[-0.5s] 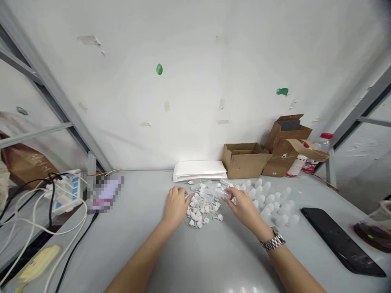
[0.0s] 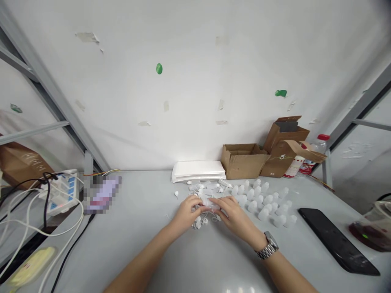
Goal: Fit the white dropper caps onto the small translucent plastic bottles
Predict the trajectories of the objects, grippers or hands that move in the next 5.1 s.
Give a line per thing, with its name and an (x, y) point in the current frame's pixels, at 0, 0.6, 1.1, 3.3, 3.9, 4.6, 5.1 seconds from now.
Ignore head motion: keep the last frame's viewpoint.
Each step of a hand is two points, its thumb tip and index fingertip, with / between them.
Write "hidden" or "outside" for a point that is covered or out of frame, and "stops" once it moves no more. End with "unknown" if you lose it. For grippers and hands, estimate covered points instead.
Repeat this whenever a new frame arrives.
small translucent plastic bottle: (209, 203) (209, 212) (231, 225) hidden hidden hidden hidden
white dropper cap: (201, 203) (201, 210) (223, 220) hidden hidden hidden hidden
small translucent plastic bottle: hidden hidden hidden hidden (214, 190) (214, 186) (205, 198)
left hand: (208, 207)/(207, 210) (198, 205)/(196, 211) (188, 198)/(194, 202) unknown
right hand: (216, 210)/(209, 200) (219, 214)/(212, 211) (239, 230)/(234, 228) (210, 194)/(210, 192) (217, 193)/(217, 191) (222, 187)/(222, 184) (212, 194)/(212, 200)

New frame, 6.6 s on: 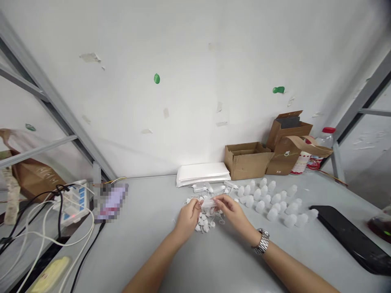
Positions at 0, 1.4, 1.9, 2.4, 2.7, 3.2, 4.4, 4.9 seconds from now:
small translucent plastic bottle: (208, 203) (215, 198) (209, 210) (230, 219) (326, 201) (309, 198) (306, 197) (306, 197)
white dropper cap: (200, 201) (196, 200) (203, 205) (220, 216) (311, 193) hidden hidden hidden
left hand: (201, 202)/(199, 214) (195, 199)/(193, 204) (203, 201)/(208, 204) (182, 190)/(186, 193) (199, 199)/(199, 202) (194, 195)/(193, 198) (192, 197)/(194, 190) (195, 195)/(198, 203)
right hand: (216, 200)/(213, 204) (221, 200)/(217, 193) (211, 215)/(209, 209) (235, 221)/(231, 217) (315, 204)/(314, 200) (303, 199)/(308, 203) (216, 202)/(214, 199) (215, 201)/(212, 199)

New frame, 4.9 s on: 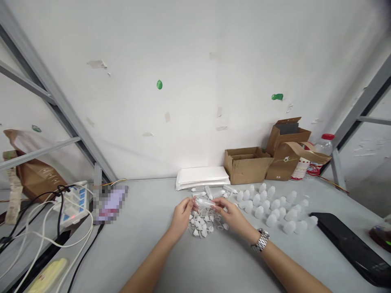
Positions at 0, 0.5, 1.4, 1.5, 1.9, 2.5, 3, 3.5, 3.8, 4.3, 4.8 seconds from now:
small translucent plastic bottle: (205, 203) (204, 208) (208, 210) (208, 210) (207, 210) (207, 212) (209, 204) (210, 204) (212, 205) (232, 186) (324, 216)
white dropper cap: (195, 199) (196, 204) (202, 209) (202, 209) (201, 207) (199, 205) (201, 203) (202, 203) (204, 203) (228, 181) hidden
left hand: (194, 198)/(197, 207) (195, 199)/(195, 210) (203, 212)/(205, 207) (203, 211)/(205, 210) (199, 207)/(202, 217) (196, 203)/(199, 216) (197, 204)/(201, 206) (189, 200)/(195, 206) (185, 200)/(192, 200) (190, 202)/(193, 196) (197, 211)/(205, 206)
right hand: (214, 205)/(211, 203) (211, 209)/(208, 207) (213, 204)/(214, 216) (213, 205)/(213, 216) (212, 211)/(206, 209) (211, 213)/(206, 210) (215, 207)/(212, 202) (214, 206)/(213, 206) (221, 204)/(218, 203) (231, 189)/(231, 182) (315, 215)/(324, 216)

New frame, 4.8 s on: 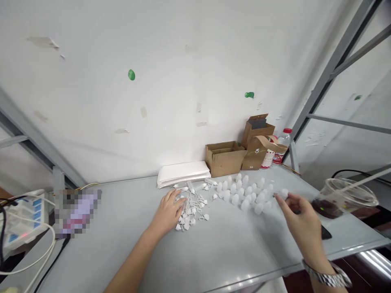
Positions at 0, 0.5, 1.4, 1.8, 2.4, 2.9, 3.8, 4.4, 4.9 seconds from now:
small translucent plastic bottle: (282, 195) (276, 209) stops
small translucent plastic bottle: hidden hidden (183, 202) (181, 200) (186, 203) (187, 202) (189, 204) (189, 205) (190, 201)
left hand: (179, 206)/(187, 200) (178, 208)/(185, 202) (182, 205)/(184, 199) (181, 203)/(181, 196) (187, 205)/(186, 200) (177, 196)/(179, 209) (185, 205)/(188, 201) (182, 200)/(184, 208) (184, 204)/(186, 209)
right hand: (276, 195)/(282, 195) (274, 210)/(277, 211) (188, 202)/(190, 200) (196, 196)/(197, 201) (192, 200)/(190, 202) (193, 201)/(192, 204) (194, 200)/(193, 206) (194, 207)/(190, 202) (194, 206)/(189, 196)

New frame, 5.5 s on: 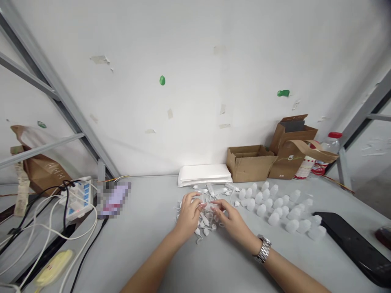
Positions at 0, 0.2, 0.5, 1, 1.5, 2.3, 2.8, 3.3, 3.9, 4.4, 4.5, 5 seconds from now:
small translucent plastic bottle: (210, 208) (212, 208) (210, 210) (216, 203) (214, 203) (213, 203) (213, 209) (235, 229) (317, 174) (284, 185) (283, 185) hidden
white dropper cap: (203, 204) (204, 206) (204, 207) (208, 201) (206, 201) (207, 202) (205, 207) (226, 228) hidden hidden hidden hidden
left hand: (203, 204)/(205, 209) (202, 204)/(204, 212) (202, 204)/(204, 211) (197, 199)/(198, 202) (207, 208)/(209, 211) (207, 208)/(211, 210) (199, 199)/(198, 213) (209, 219)/(204, 235) (202, 205)/(200, 210) (201, 203)/(199, 205) (201, 203)/(200, 204) (198, 200)/(198, 197)
right hand: (215, 207)/(211, 206) (213, 208)/(210, 208) (213, 210)/(206, 208) (219, 208)/(214, 201) (215, 207)/(213, 205) (216, 208)/(212, 209) (215, 212)/(213, 208) (241, 228)/(233, 224) (304, 175)/(308, 175) (278, 183)/(281, 186) (277, 183)/(281, 187) (278, 173)/(281, 174)

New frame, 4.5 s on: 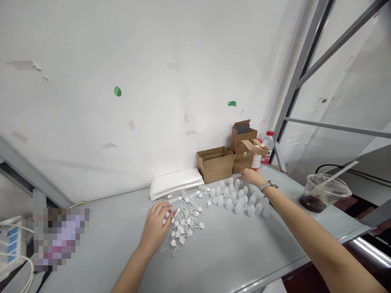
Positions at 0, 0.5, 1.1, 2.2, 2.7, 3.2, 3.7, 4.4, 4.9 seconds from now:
small translucent plastic bottle: hidden hidden (190, 197) (186, 209) (184, 204) (183, 214) (181, 218) (182, 217) (184, 209)
left hand: (174, 213)/(173, 214) (171, 210)/(171, 207) (165, 209)/(166, 204) (179, 216)/(180, 225) (177, 212)/(180, 215) (177, 214)/(179, 223) (176, 214)/(175, 225) (176, 212)/(175, 225) unknown
right hand: (239, 177)/(242, 180) (237, 169)/(240, 169) (194, 196)/(192, 199) (188, 201)/(193, 205) (191, 199)/(192, 203) (185, 208)/(190, 214) (184, 214)/(182, 220) (185, 218)/(182, 215) (193, 210)/(184, 207)

